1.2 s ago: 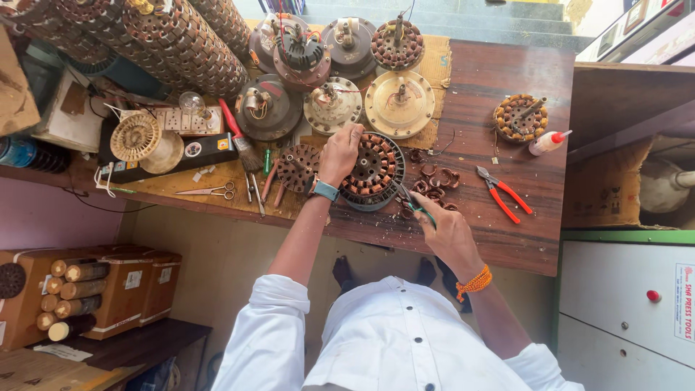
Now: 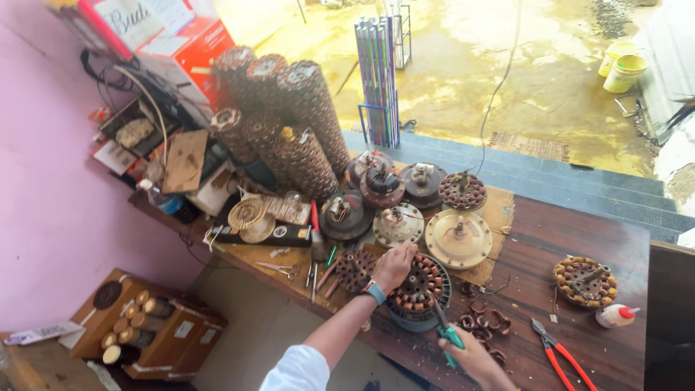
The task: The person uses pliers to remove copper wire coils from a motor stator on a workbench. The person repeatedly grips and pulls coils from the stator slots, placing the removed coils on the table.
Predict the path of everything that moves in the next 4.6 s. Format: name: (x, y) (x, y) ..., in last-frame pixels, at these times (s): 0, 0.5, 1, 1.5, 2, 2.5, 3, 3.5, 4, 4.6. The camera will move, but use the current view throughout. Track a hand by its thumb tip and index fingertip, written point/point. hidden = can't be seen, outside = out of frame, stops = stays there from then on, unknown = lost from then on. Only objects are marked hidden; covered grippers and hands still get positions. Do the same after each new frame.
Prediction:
green-handled pliers: (444, 325) (427, 325) (442, 329) (440, 328) (450, 336) (514, 364) (472, 363) (449, 351) (452, 347) (454, 343)
small copper wire coil: hidden hidden hidden (438, 303) (430, 314) (506, 323) hidden hidden hidden hidden
left hand: (413, 245)/(413, 250) (404, 243)/(401, 247) (416, 245)/(414, 247) (422, 245)/(420, 247) (424, 245)/(420, 249) (413, 246)/(413, 250) (427, 252)/(428, 253) (432, 262)/(434, 259) (427, 263)/(430, 261) (425, 267)/(429, 265)
right hand: (437, 342)/(438, 336) (425, 335)/(424, 327) (442, 344)/(431, 331) (431, 335)/(433, 343) (449, 344)/(454, 340) (505, 349)/(523, 351) (484, 375)/(473, 344) (458, 362)/(444, 338) (461, 354)/(447, 336) (448, 355)/(440, 366)

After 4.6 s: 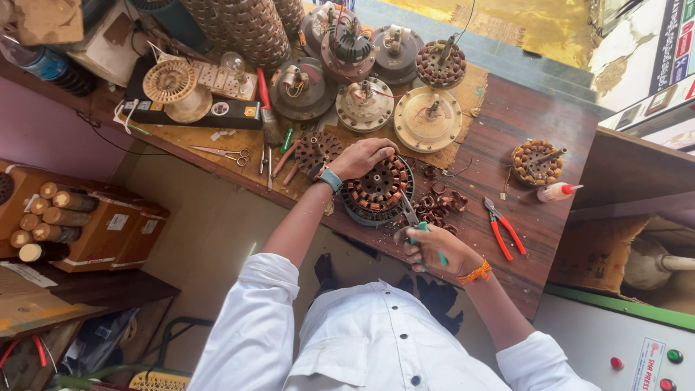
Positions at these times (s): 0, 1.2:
green-handled pliers: (414, 222) (409, 203)
right hand: (408, 232)/(399, 241) (411, 206)/(414, 206)

